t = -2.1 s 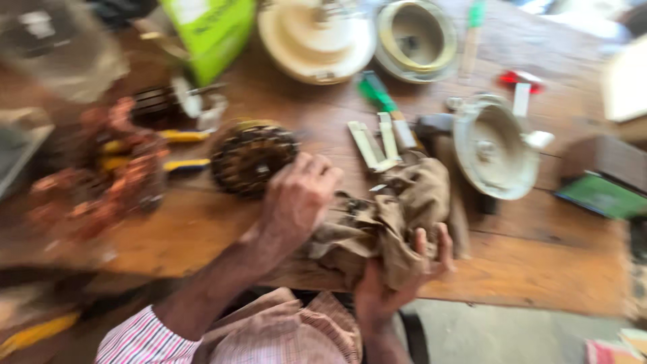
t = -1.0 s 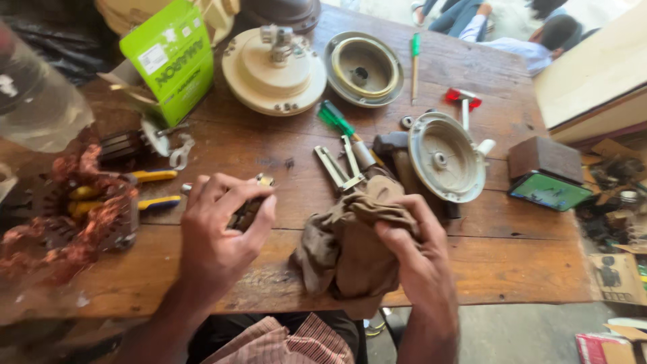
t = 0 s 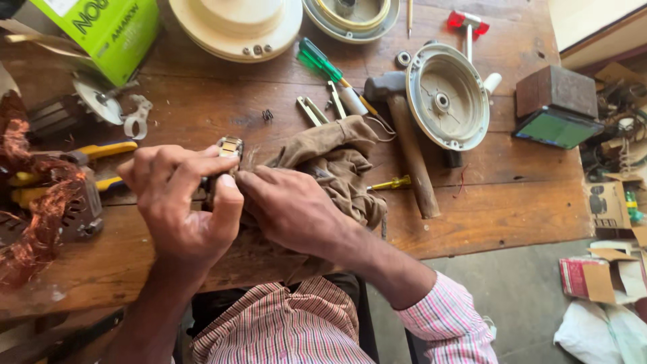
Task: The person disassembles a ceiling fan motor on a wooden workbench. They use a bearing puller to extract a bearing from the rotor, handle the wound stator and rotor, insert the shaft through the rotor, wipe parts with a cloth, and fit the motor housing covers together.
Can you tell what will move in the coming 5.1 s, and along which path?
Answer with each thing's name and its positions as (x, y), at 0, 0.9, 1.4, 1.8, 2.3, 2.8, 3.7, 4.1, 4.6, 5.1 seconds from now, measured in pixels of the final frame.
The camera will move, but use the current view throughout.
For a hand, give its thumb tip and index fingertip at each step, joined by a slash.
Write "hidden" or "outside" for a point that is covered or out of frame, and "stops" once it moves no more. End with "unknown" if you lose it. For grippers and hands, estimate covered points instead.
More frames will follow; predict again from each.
wound fan stator with shaft: (223, 170) (235, 171) (230, 168) (230, 169) (222, 167) (224, 169) (231, 170) (219, 172) (213, 178) (199, 176)
brown cloth: (318, 187) (311, 199) (310, 198) (311, 199) (312, 194) (310, 198) (316, 195) stops
left hand: (227, 179)/(228, 164) (240, 176)/(240, 165) (236, 173)/(236, 162) (232, 178)/(234, 165) (218, 172)/(219, 167) (222, 169)/(225, 161) (235, 179)/(235, 169) (214, 178)/(216, 167) (208, 176)/(207, 168) (183, 162)/(178, 149)
right hand: (248, 204)/(242, 185) (250, 192)/(237, 178) (247, 179)/(246, 183) (245, 174)/(246, 180) (235, 195)/(243, 178) (241, 185)/(243, 184) (247, 182)/(239, 175) (253, 181)/(268, 176) (265, 179)/(266, 164) (263, 180)/(264, 162)

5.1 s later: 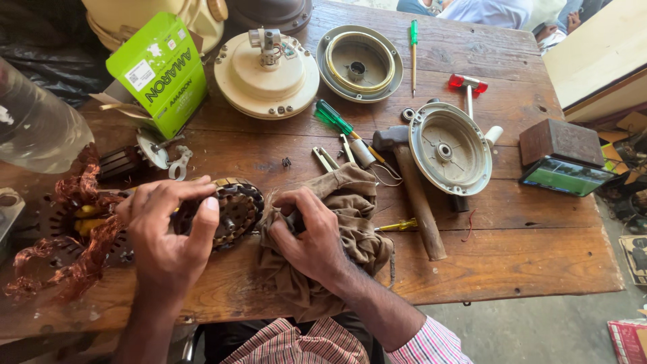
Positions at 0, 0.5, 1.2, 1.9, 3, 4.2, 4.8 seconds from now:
wound fan stator with shaft: (224, 212) (218, 211) (218, 211) (218, 211) (218, 211) (232, 219) (235, 223)
brown cloth: (329, 238) (323, 238) (337, 234) (304, 227) (386, 148) stops
small black spring: (286, 162) (286, 162) (286, 162) (286, 162) (286, 162) (311, 185) (306, 189)
left hand: (213, 200)/(210, 189) (239, 235)/(232, 215) (311, 233)/(347, 223) (292, 221)/(306, 205) (184, 227)/(175, 207) (247, 215)/(236, 206) (245, 225)/(234, 209)
right hand: (279, 218)/(280, 202) (305, 196)/(309, 188) (341, 235)/(355, 210) (307, 293)/(320, 236) (361, 162)/(362, 147) (301, 190)/(304, 174) (314, 249)/(314, 232)

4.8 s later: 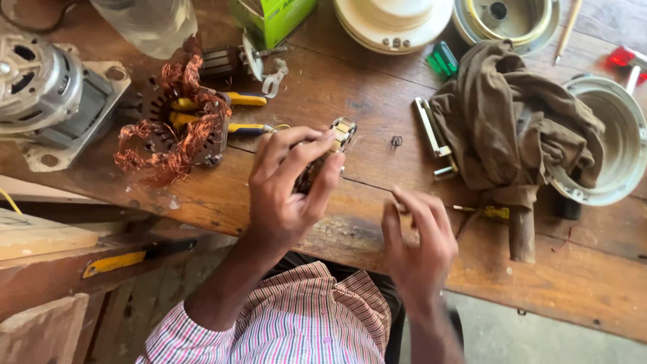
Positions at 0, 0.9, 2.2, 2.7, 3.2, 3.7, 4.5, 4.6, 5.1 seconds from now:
wound fan stator with shaft: (326, 157) (310, 148) (308, 151) (308, 152) (313, 155) (339, 171) (395, 165) (391, 170) (386, 176)
metal washer: hidden hidden hidden hidden hidden hidden (390, 155) (384, 160) (373, 166)
left hand: (334, 161)/(327, 141) (305, 168)/(289, 127) (298, 166)/(286, 127) (297, 162)/(282, 124) (312, 175)/(289, 148) (352, 197)/(333, 160) (358, 179)/(350, 135) (371, 178)/(360, 127) (367, 174)/(337, 111)
right hand: (390, 207)/(397, 190) (398, 231)/(408, 218) (389, 227)/(397, 214) (388, 226)/(395, 213) (364, 217)/(380, 193) (328, 208)/(359, 128) (385, 210)/(432, 123) (378, 218)/(432, 127) (359, 229)/(421, 137)

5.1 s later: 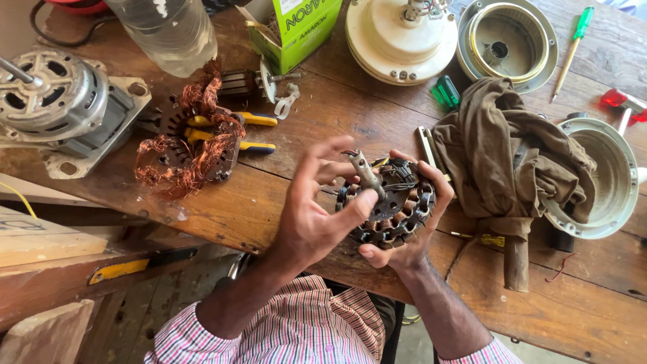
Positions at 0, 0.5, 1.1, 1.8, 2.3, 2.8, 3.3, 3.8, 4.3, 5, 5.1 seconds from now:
wound fan stator with shaft: (388, 202) (388, 204) (375, 206) (370, 207) (367, 201) (362, 204) (366, 202) (401, 188) (476, 185) (424, 185) (405, 187)
metal washer: (377, 192) (375, 191) (361, 188) (346, 185) (337, 178) (328, 182) (301, 154) (314, 139) (327, 150) stops
left hand: (370, 199)/(345, 138) (366, 186)/(326, 122) (357, 186)/(363, 158) (330, 160)/(327, 160) (314, 164)/(306, 155) (330, 202)/(335, 148) (304, 167)/(308, 139) (321, 149)/(320, 127) (340, 179)/(336, 165) (315, 222)/(312, 205) (313, 218)/(309, 201)
right hand: (360, 251)/(423, 166) (366, 252)/(425, 160) (339, 250)/(412, 169) (333, 254)/(408, 177) (328, 249)/(402, 169) (324, 250)/(390, 170) (324, 245)/(395, 171) (353, 218)/(442, 163) (442, 199)/(535, 185) (371, 211)/(474, 171) (349, 229)/(452, 178)

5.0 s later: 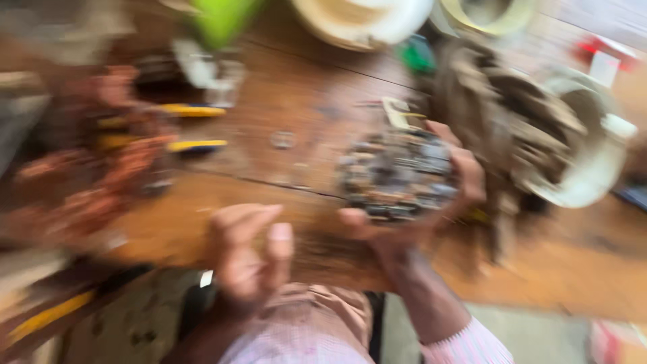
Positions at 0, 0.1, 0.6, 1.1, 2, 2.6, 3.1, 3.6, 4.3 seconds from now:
wound fan stator with shaft: (397, 176) (373, 181) (318, 202) (319, 197) (319, 190) (305, 181) (303, 186) (278, 173) (283, 175)
left hand: (279, 228)/(272, 209) (275, 223)/(268, 206) (243, 184)/(250, 184) (261, 197)/(252, 203) (316, 225)/(300, 202) (296, 211)/(273, 196) (300, 211)/(275, 179) (262, 191)/(230, 161) (262, 198)/(239, 167)
right hand: (339, 212)/(453, 154) (317, 235)/(428, 167) (290, 255)/(335, 175) (289, 262)/(339, 162) (292, 242)/(358, 155) (308, 216)/(352, 164) (317, 202)/(353, 168) (318, 195)/(348, 166) (317, 193)/(347, 164)

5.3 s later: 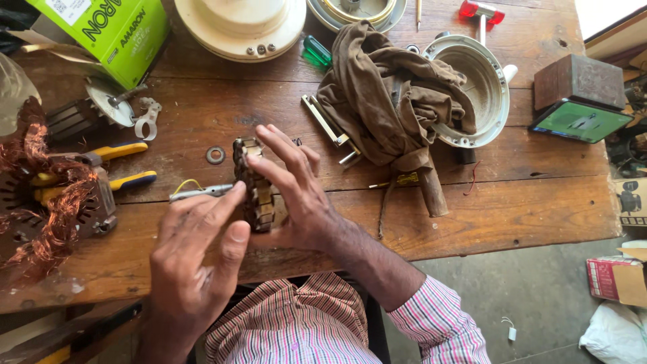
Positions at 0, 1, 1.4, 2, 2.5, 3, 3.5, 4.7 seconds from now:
wound fan stator with shaft: (257, 186) (266, 172) (268, 169) (267, 171) (267, 171) (267, 171) (268, 169) (263, 175)
left hand: (240, 226)/(233, 191) (189, 189)/(182, 172) (190, 176)/(181, 180) (187, 181)/(177, 187) (185, 185)/(177, 186) (185, 184)/(172, 189) (177, 179)/(168, 178) (167, 176)/(160, 181)
right hand: (240, 237)/(254, 154) (247, 219)/(278, 134) (252, 214)/(281, 131) (249, 218)/(279, 132) (249, 218)/(279, 132) (250, 217)/(280, 132) (250, 214)/(282, 130) (244, 222)/(274, 140)

